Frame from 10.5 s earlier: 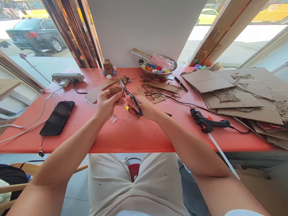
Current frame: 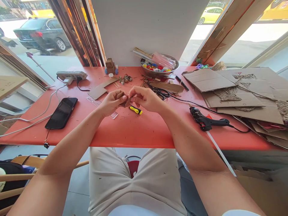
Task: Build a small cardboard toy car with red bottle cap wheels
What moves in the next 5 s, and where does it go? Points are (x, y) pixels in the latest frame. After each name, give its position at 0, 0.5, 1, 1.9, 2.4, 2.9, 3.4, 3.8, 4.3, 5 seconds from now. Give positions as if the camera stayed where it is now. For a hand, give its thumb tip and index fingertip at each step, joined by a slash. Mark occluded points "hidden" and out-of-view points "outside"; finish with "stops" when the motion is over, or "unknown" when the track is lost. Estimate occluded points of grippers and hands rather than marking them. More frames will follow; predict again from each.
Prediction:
small folded cardboard piece: (126, 101) (126, 109) (129, 119) (130, 116) (129, 116) (129, 117) (129, 118) (128, 118) (129, 118) (126, 117)
left hand: (130, 97)/(124, 100) (133, 106)/(128, 104) (126, 123)/(128, 115) (126, 119)/(129, 110) (125, 119)/(128, 112) (122, 118)/(123, 122) (122, 120)/(123, 125) (122, 121)/(125, 125) (122, 121)/(123, 126) (119, 117)/(122, 119)
right hand: (129, 100)/(131, 99) (130, 108)/(130, 106) (135, 115)/(131, 118) (133, 116)/(129, 106) (133, 115)/(129, 109) (134, 114)/(130, 111) (133, 115)/(128, 111) (133, 115)/(129, 112) (134, 115)/(127, 112) (128, 118)/(123, 117)

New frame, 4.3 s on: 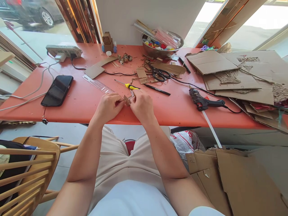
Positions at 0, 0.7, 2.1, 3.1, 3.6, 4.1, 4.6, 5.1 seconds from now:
left hand: (121, 101)/(122, 107) (118, 98)/(121, 101) (119, 100)/(123, 96) (121, 102)/(121, 91) (117, 101)/(119, 99) (116, 100)/(119, 101) (115, 100)/(119, 101) (119, 102)/(122, 92)
right hand: (133, 97)/(126, 94) (128, 99)/(122, 98) (124, 97)/(122, 99) (126, 99)/(123, 88) (134, 101)/(129, 102) (133, 100)/(127, 102) (132, 100)/(128, 103) (132, 103)/(129, 93)

